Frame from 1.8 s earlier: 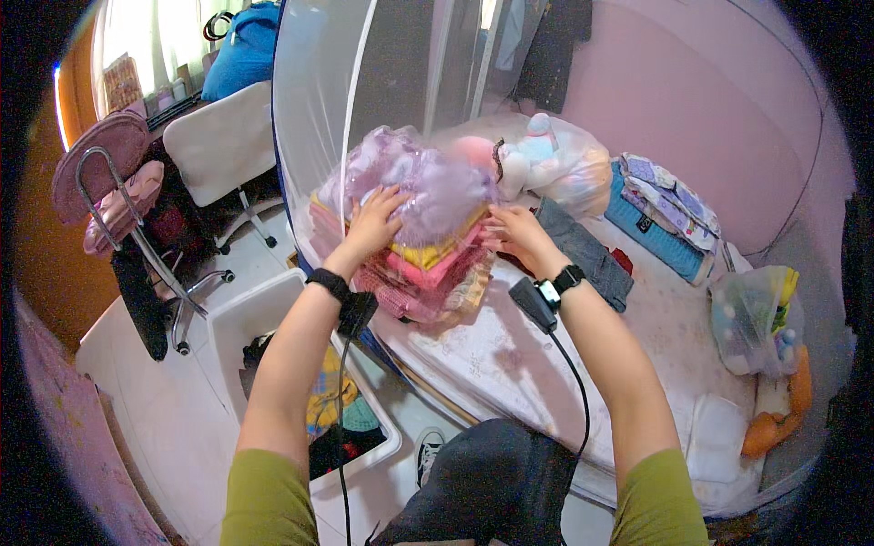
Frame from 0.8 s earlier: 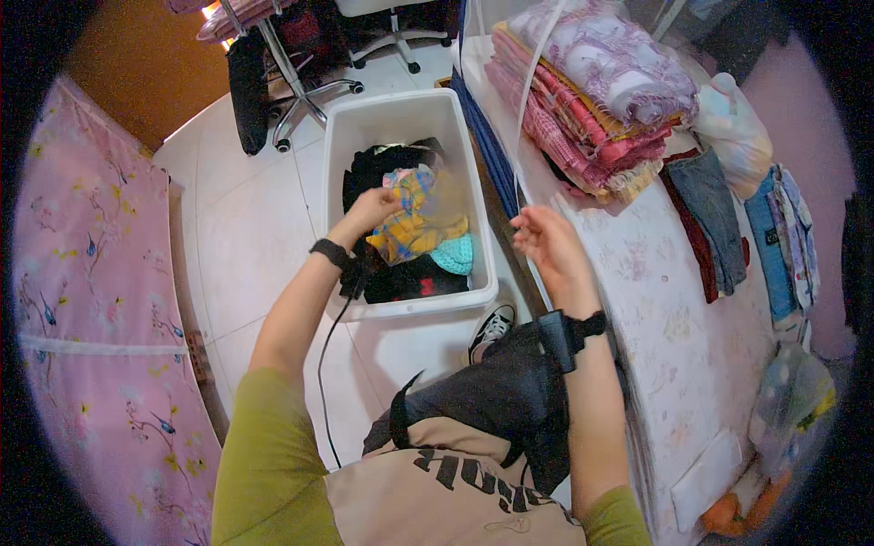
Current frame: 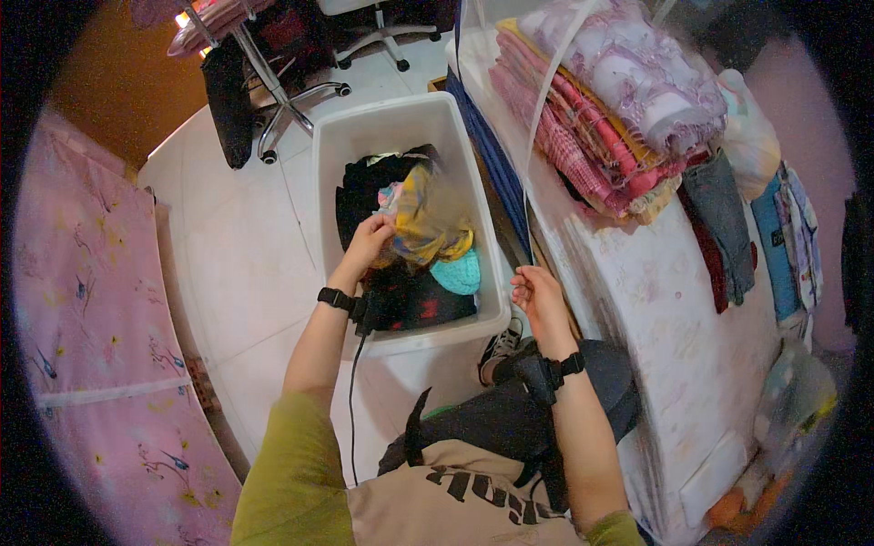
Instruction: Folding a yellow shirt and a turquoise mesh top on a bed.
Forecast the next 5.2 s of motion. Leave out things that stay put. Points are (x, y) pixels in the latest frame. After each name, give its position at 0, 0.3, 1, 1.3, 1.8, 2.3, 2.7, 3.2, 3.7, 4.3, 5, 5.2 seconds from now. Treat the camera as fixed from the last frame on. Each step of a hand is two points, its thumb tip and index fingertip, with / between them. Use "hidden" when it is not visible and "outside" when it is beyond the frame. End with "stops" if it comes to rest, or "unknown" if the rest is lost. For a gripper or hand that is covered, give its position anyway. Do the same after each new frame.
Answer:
yellow plaid shirt: (426, 221) (427, 242) (451, 339) (540, 370) (653, 462) (665, 452) (659, 431) (654, 427) (641, 420) (686, 425) (669, 411) (679, 420)
left hand: (392, 224)/(391, 233) (359, 225)/(360, 230) (436, 364)/(440, 344) (428, 352)/(429, 302) (576, 395)/(606, 373) (728, 296)/(724, 301) (651, 267)/(648, 264) (632, 379)/(669, 346) (604, 371)/(618, 370) (617, 259)/(623, 255) (608, 248)/(608, 251) (634, 206)/(634, 206)
right hand: (527, 265)/(521, 266) (509, 272)/(502, 274) (474, 338)/(469, 315) (640, 338)/(627, 321) (715, 494)/(721, 478) (682, 506)/(680, 498) (665, 489)/(661, 483) (636, 470)/(677, 456) (639, 472)/(648, 466) (727, 481)/(726, 468) (637, 438)/(669, 427) (655, 452)/(663, 446)

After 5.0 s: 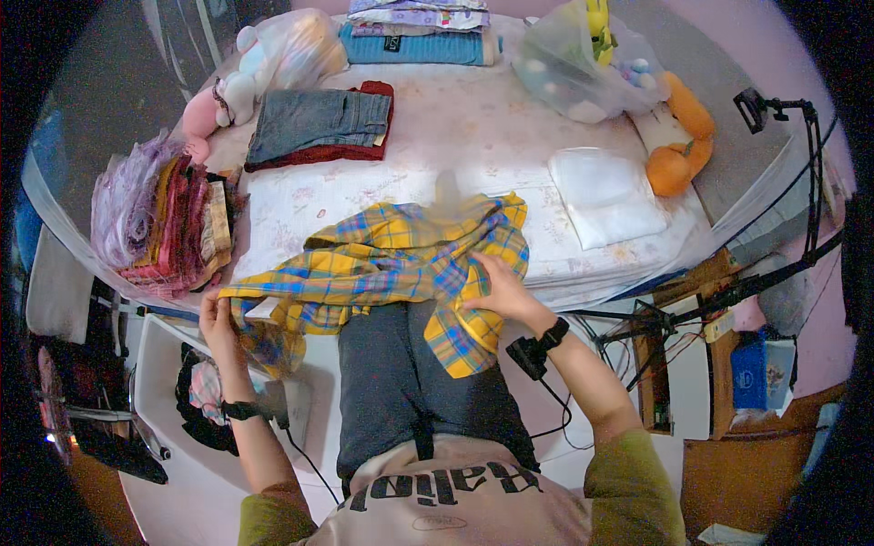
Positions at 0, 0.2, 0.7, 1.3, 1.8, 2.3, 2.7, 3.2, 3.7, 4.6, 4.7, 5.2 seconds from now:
yellow plaid shirt: (410, 266) (396, 269) (400, 173) (408, 248) (406, 240) (407, 230) (402, 249) (379, 158) (376, 61) (426, 82) (412, 73) (411, 211)
left hand: (222, 289)/(226, 289) (182, 270)/(184, 268) (140, 176)/(144, 171) (302, 230)/(301, 220) (336, 286)/(334, 262) (273, 198)/(270, 202) (302, 258)/(291, 264) (208, 109)/(206, 94) (127, 23)/(128, 5) outside (153, 7)/outside (255, 80)/(255, 73)
right hand: (469, 291)/(478, 249) (488, 279)/(491, 264) (649, 70)/(642, 60) (544, 192)/(544, 187) (501, 264)/(481, 248) (536, 166)/(542, 166) (507, 230)/(510, 213) (546, 71)/(545, 50) outside (690, 34)/(680, 24) (692, 21)/(683, 8) (557, 59)/(560, 49)

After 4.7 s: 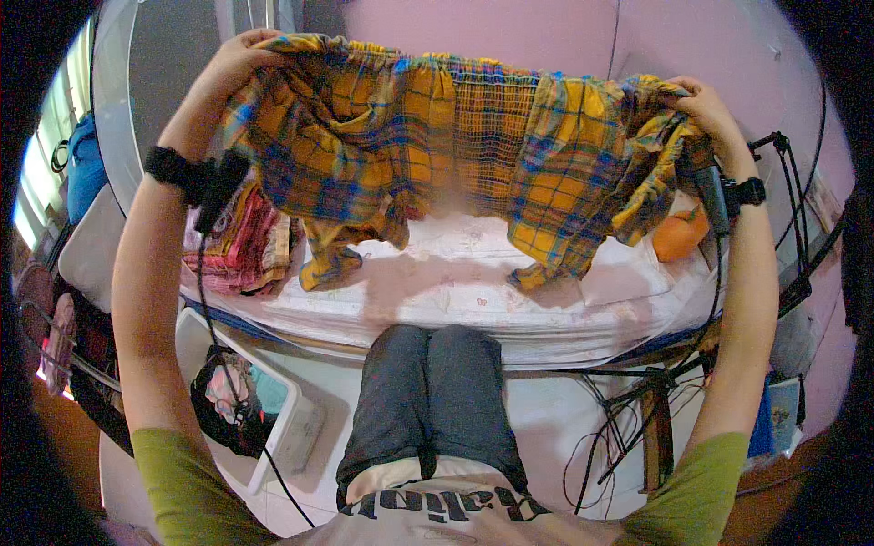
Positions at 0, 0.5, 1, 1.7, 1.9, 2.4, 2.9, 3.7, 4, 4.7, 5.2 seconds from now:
yellow plaid shirt: (457, 147) (446, 256) (431, 273) (431, 280) (431, 276) (442, 279) (439, 288) (442, 291) (448, 289) (445, 293) (438, 294)
left hand: (280, 51)/(289, 39) (340, 132)/(339, 126) (330, 272)/(325, 269) (332, 336)/(332, 341) (292, 327)/(298, 329) (420, 297)/(423, 282) (338, 318)/(327, 291) (351, 322)/(344, 306) (397, 342)/(390, 339) (351, 337)/(358, 332) (354, 349)/(362, 343)
right hand: (667, 94)/(661, 84) (568, 140)/(572, 132) (522, 288)/(522, 291) (550, 341)/(551, 341) (564, 339)/(564, 341) (594, 341)/(595, 343) (579, 341)/(580, 340) (561, 336)/(558, 338) (566, 341)/(563, 344) (559, 342)/(561, 344) (529, 328)/(541, 326)

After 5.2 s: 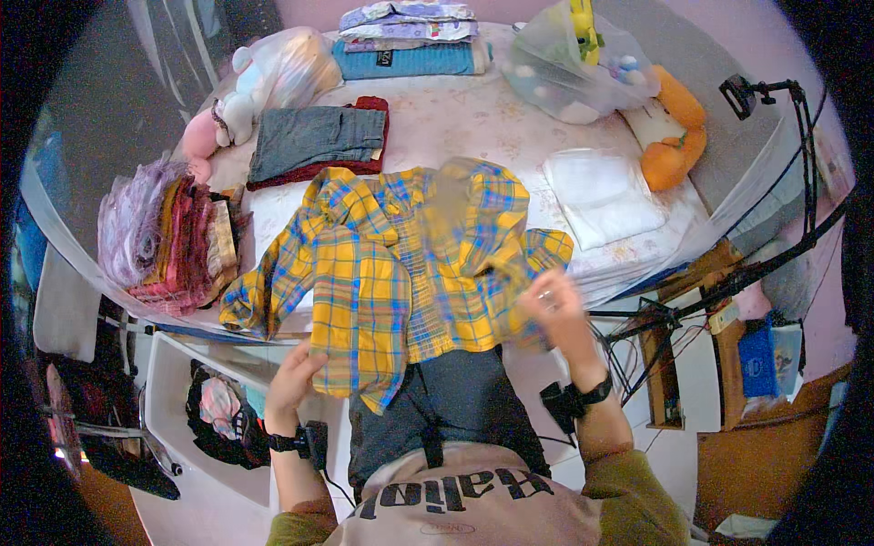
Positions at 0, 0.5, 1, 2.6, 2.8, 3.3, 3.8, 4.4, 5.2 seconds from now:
left hand: (326, 350)/(334, 340) (341, 226)/(341, 218) (361, 251)/(363, 246) (347, 226)/(338, 196) (377, 319)/(370, 311) (383, 395)/(388, 353) (360, 320)/(351, 320) (411, 350)/(408, 346) (433, 348)/(426, 335)
right hand: (522, 297)/(535, 292) (436, 217)/(435, 209) (473, 241)/(472, 236) (433, 196)/(436, 173) (412, 314)/(403, 289) (463, 320)/(462, 307) (501, 366)/(495, 356) (448, 318)/(460, 306) (435, 323)/(442, 318)

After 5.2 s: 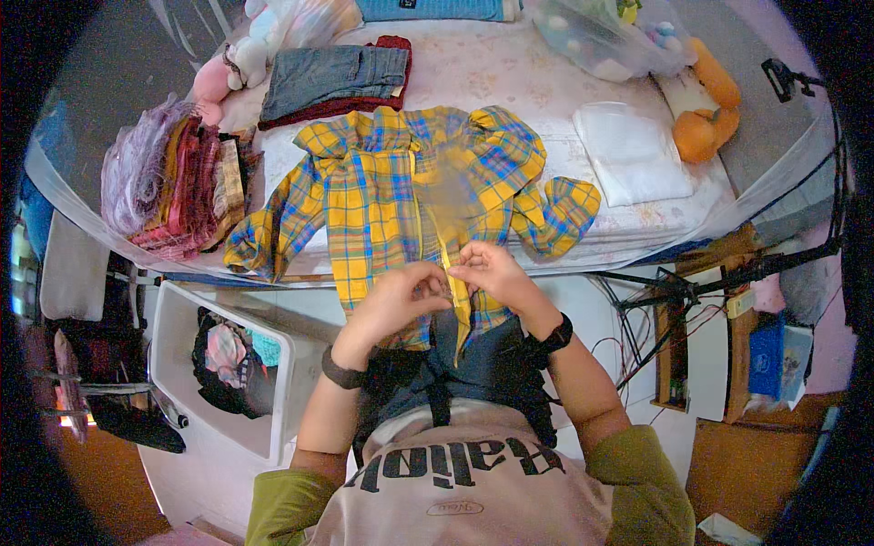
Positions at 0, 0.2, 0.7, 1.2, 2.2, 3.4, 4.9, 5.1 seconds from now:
left hand: (447, 295)/(440, 281) (438, 293)/(430, 285) (430, 306)/(427, 304) (433, 302)/(430, 295) (407, 292)/(406, 276) (402, 273)/(406, 286) (399, 276)/(398, 285) (400, 275)/(398, 284)
right hand: (451, 268)/(458, 264) (448, 270)/(457, 265) (445, 269)/(456, 265) (446, 313)/(449, 293) (459, 306)/(458, 297) (427, 296)/(430, 289) (421, 293)/(425, 286) (419, 294)/(424, 286)

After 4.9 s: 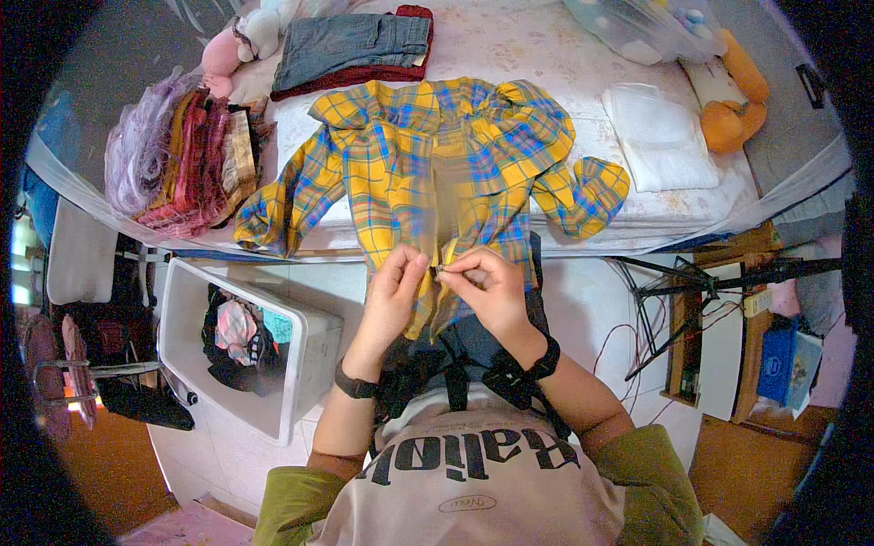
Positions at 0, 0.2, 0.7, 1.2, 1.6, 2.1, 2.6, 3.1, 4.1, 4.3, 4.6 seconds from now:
left hand: (422, 254)/(421, 264) (423, 253)/(421, 262) (429, 258)/(428, 270) (431, 255)/(426, 271) (421, 245)/(420, 257) (445, 268)/(435, 249) (438, 271)/(437, 264) (436, 264)/(433, 257) (393, 277)/(381, 277) (391, 278)/(382, 286) (400, 278)/(394, 286)
right hand: (445, 272)/(450, 266) (443, 274)/(449, 266) (447, 266)/(455, 261) (448, 270)/(451, 260) (446, 278)/(449, 270) (456, 262)/(459, 254) (449, 258)/(445, 250) (446, 257)/(449, 243) (457, 257)/(458, 245) (455, 259)/(455, 252) (458, 264)/(454, 262)

